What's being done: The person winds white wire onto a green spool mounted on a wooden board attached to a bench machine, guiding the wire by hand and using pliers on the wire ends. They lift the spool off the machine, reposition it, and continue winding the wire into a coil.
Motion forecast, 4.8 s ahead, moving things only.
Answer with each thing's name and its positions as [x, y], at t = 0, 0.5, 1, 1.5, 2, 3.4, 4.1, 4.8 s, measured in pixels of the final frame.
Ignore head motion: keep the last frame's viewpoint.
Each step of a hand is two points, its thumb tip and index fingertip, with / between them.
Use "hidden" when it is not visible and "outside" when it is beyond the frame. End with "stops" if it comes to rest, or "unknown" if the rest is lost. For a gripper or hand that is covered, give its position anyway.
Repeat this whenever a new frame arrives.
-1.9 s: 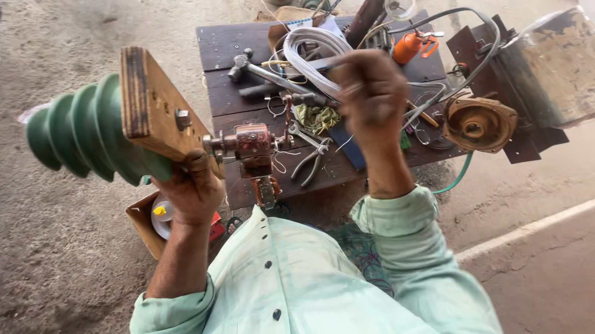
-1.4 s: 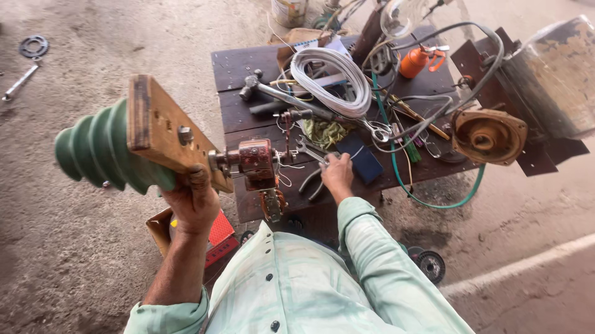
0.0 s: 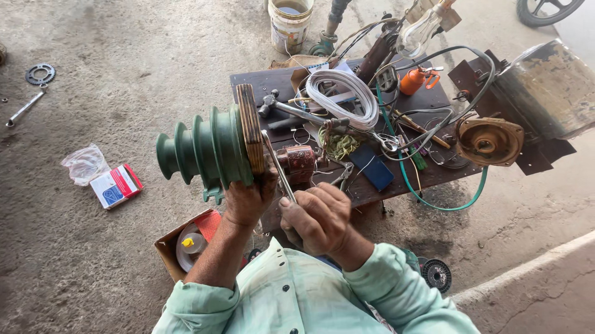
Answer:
green stepped spool on wooden board: [219, 148] [224, 145] [225, 143] [223, 145] [228, 145] [205, 154] stops
steel open-ended wrench: [279, 167] [268, 100] [296, 77] [232, 114] hidden [336, 172] hidden hidden
left hand: [274, 173]/[253, 160] [277, 167]/[262, 156] [275, 161]/[262, 153] [275, 157]/[262, 142] [278, 160]/[270, 144] [238, 286]/[237, 287] [149, 325]/[149, 327] [189, 232]/[183, 238]
right hand: [280, 208]/[284, 200] [268, 10]/[244, 2] [318, 14]/[301, 8] [271, 133]/[262, 116] [268, 27]/[237, 27] [343, 192]/[345, 178] [252, 222]/[256, 218] [281, 220]/[287, 221]

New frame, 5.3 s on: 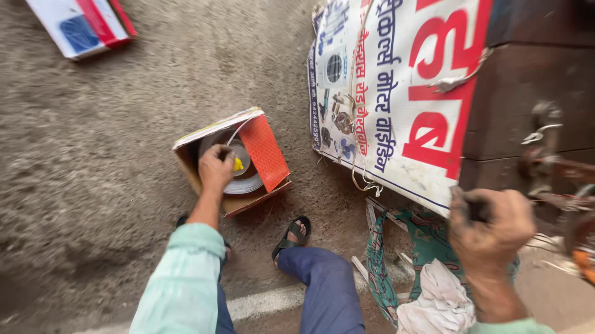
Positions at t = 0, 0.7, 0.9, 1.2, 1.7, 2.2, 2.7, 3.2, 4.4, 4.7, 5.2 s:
white wire strand: [234, 135] [305, 228] [329, 232] [338, 309] outside [587, 143] outside [510, 240] [560, 242] outside [451, 303]
left hand: [235, 147]/[229, 142] outside outside outside unknown
right hand: [456, 192]/[471, 202] [379, 221]/[360, 207] unknown

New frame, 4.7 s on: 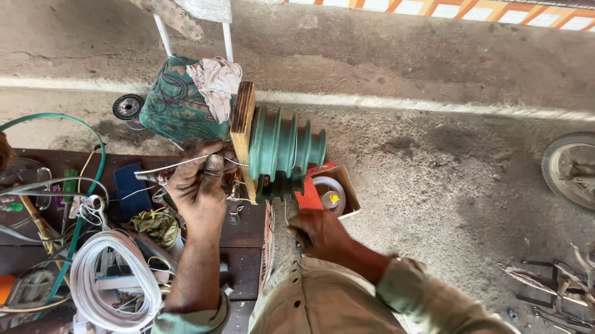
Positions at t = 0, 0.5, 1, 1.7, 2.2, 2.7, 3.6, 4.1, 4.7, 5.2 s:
white wire strand: [237, 163] [291, 155] [288, 158] [287, 159] [288, 161] stops
left hand: [218, 160]/[217, 148] [230, 137]/[233, 129] [238, 128]/[245, 123] [232, 129]/[233, 125] [233, 127]/[240, 118] [234, 126]/[241, 124] [236, 129]/[239, 126] [235, 126]/[240, 127] [231, 127]/[233, 124] [238, 126]/[243, 122]
right hand: [292, 233]/[291, 226] [294, 124]/[299, 129] [320, 196]/[318, 199] [306, 186]/[320, 193] [283, 246]/[292, 244] [298, 170]/[296, 166] [310, 216]/[314, 215] [285, 229]/[294, 229] [284, 218]/[289, 227] [298, 153]/[300, 153]

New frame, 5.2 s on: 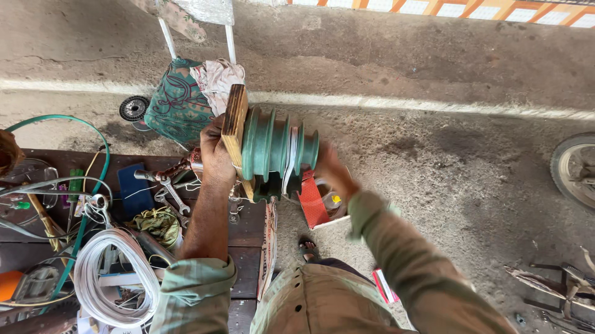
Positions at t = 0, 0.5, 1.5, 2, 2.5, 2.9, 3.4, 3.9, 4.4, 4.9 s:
right hand: [298, 153]/[300, 153] [311, 93]/[312, 93] [283, 228]/[293, 232] [295, 161]/[300, 153] [302, 101]/[315, 106] [286, 239]/[296, 239] [292, 190]/[297, 194] [299, 117]/[301, 114] [310, 144]/[319, 144] [290, 243]/[296, 240]

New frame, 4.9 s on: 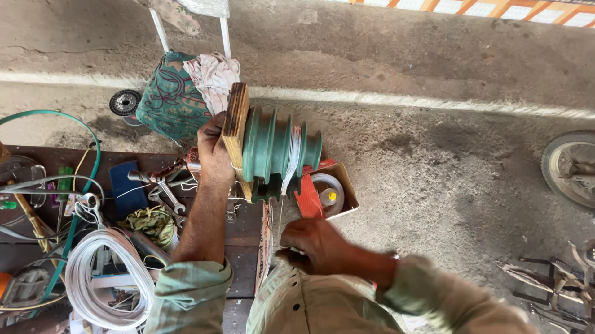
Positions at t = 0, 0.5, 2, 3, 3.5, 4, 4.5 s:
right hand: [288, 243]/[294, 240] [287, 190]/[292, 184] [286, 239]/[297, 240] [309, 94]/[317, 92] [317, 192]/[314, 198] [287, 227]/[297, 231] [297, 155]/[296, 155]

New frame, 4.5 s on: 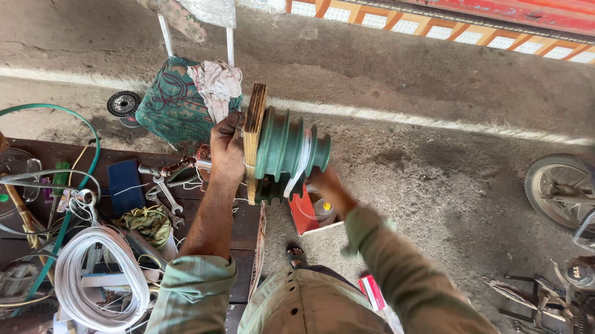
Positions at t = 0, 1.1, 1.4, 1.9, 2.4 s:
right hand: [297, 161]/[296, 162] [328, 138]/[326, 134] [292, 182]/[292, 187] [313, 119]/[326, 118] [285, 227]/[295, 225]

